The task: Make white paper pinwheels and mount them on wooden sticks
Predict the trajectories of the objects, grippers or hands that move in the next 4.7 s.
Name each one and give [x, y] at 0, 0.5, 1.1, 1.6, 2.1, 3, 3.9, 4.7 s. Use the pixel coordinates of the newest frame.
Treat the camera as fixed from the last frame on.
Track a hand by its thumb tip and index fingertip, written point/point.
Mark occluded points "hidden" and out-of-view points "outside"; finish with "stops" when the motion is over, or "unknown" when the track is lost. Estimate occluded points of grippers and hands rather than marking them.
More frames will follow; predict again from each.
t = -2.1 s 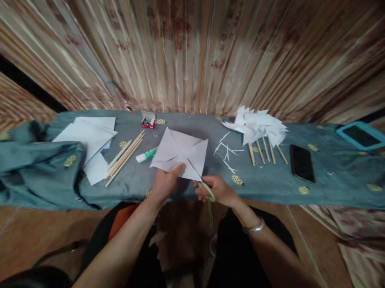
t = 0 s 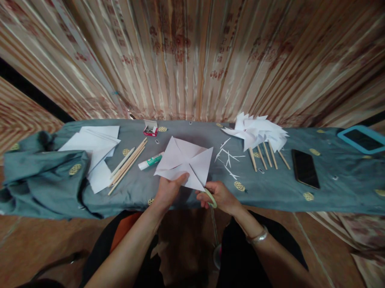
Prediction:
white paper square with diagonal cuts: [185, 162] [185, 163] [185, 163] [176, 161] [184, 169] stops
green-handled scissors: [205, 189] [205, 189] [205, 189] [222, 183] [239, 167] stops
green and white glue stick: [152, 161] [152, 161] [152, 161] [152, 161] [152, 161] [153, 161] [195, 179] [202, 157]
white glue stick cap: [143, 166] [143, 166] [143, 166] [143, 166] [143, 166] [143, 165] [167, 183] [156, 159]
left hand: [189, 172]/[183, 161] [190, 172]/[183, 162] [189, 172]/[183, 161] [184, 170]/[174, 157] [181, 174]/[170, 157] [149, 167]/[149, 158] [175, 187]/[174, 174] [153, 165]/[161, 152]
right hand: [195, 197]/[197, 197] [195, 197]/[198, 198] [194, 198]/[198, 198] [215, 193]/[218, 183] [242, 172]/[245, 169] [240, 169]/[243, 168] [202, 171]/[197, 174] [204, 157]/[201, 158]

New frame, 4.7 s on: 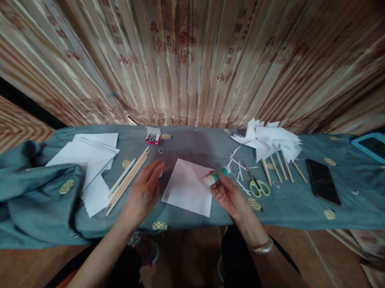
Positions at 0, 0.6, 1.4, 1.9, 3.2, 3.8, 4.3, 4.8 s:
green and white glue stick: [218, 176] [206, 173] [198, 173] [194, 173] [190, 183] [194, 184] [197, 181] [196, 178]
left hand: [158, 181]/[167, 165] [199, 216]/[199, 194] stops
right hand: [218, 173]/[213, 173] [202, 176]/[204, 174] [194, 178]/[199, 179] [191, 179]/[195, 178] [189, 188]/[192, 183] [193, 189]/[193, 183] [195, 186]/[198, 182] [195, 183]/[197, 180]

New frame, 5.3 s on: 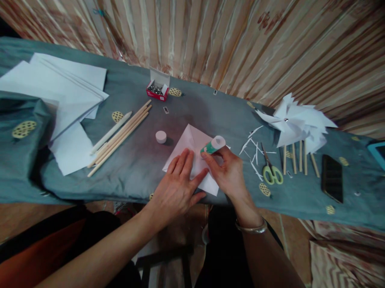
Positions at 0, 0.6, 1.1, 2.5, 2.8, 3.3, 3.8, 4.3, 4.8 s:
green and white glue stick: [212, 146] [210, 150] [215, 149] [219, 152] [215, 155] [212, 158] [206, 162] [204, 167] [200, 177]
white glue stick cap: [161, 137] [161, 137] [161, 137] [186, 146] [188, 148] [188, 151] [187, 162] [183, 170] [178, 180]
left hand: [203, 195]/[206, 170] [203, 194]/[205, 170] [203, 195]/[207, 170] [191, 156]/[185, 143] [194, 157]/[187, 142] [191, 159]/[186, 143] [196, 171]/[193, 156] [196, 179]/[193, 161] [193, 189]/[194, 173]
right hand: [203, 154]/[205, 152] [202, 158]/[203, 155] [205, 158]/[207, 155] [229, 158]/[223, 149] [223, 161]/[219, 151] [217, 165]/[217, 154] [208, 166]/[208, 158] [207, 169]/[205, 165] [204, 178]/[201, 176]

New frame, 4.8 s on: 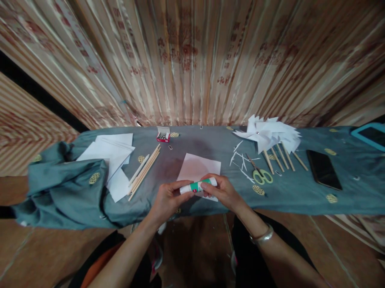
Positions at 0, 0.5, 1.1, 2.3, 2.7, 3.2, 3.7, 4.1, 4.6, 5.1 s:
green and white glue stick: [199, 186] [162, 164] stops
white glue stick cap: [185, 190] [153, 169] stops
left hand: [195, 193]/[195, 184] [160, 169]/[159, 164] [187, 190]/[191, 185] [200, 193]/[203, 192] [199, 193]/[204, 186] stops
right hand: [199, 184]/[200, 185] [212, 181]/[211, 175] [223, 186]/[217, 181] [208, 182]/[206, 184] [206, 180]/[205, 182] [205, 179]/[205, 182] [206, 179]/[204, 179] [206, 180]/[200, 176] [207, 182]/[198, 178] [220, 166]/[215, 155]

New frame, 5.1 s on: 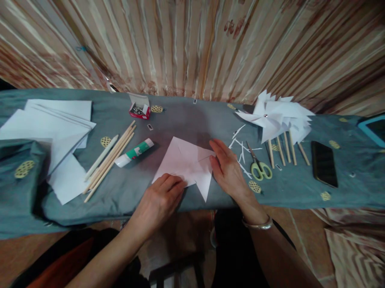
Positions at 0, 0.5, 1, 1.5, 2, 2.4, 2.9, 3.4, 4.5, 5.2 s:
white paper square with diagonal cuts: [186, 166] [183, 169] [183, 169] [188, 175] stops
left hand: [182, 191]/[188, 185] [167, 183]/[176, 175] [182, 199]/[188, 194] [185, 207]/[191, 197] [184, 207]/[192, 197] [184, 207]/[193, 198] [184, 208]/[193, 199] [184, 209]/[192, 199] [187, 204]/[193, 196] [170, 184]/[181, 173]
right hand: [213, 158]/[208, 143] [212, 178]/[204, 173] [217, 183]/[202, 176] [201, 187]/[199, 189] [197, 183]/[197, 185] [197, 182]/[196, 186] [196, 183]/[196, 186] [196, 183]/[188, 179] [212, 168]/[204, 149] [217, 178]/[213, 171]

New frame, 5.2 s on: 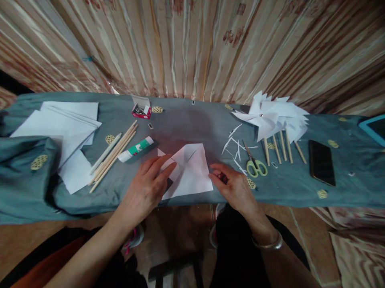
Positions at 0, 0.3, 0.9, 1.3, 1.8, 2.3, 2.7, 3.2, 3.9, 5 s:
left hand: [167, 178]/[178, 168] [188, 196]/[192, 187] [180, 200]/[193, 187] [182, 204]/[194, 193] [183, 200]/[192, 191] [184, 200]/[192, 191] [184, 201]/[193, 191] [185, 201]/[193, 192] [187, 200]/[193, 192] [191, 202]/[195, 194]
right hand: [212, 174]/[209, 167] [214, 180]/[202, 175] [202, 187]/[199, 187] [198, 181]/[196, 184] [198, 179]/[197, 182] [198, 179]/[197, 182] [198, 179]/[197, 181] [198, 179]/[188, 175] [195, 183]/[185, 177] [209, 179]/[208, 172]

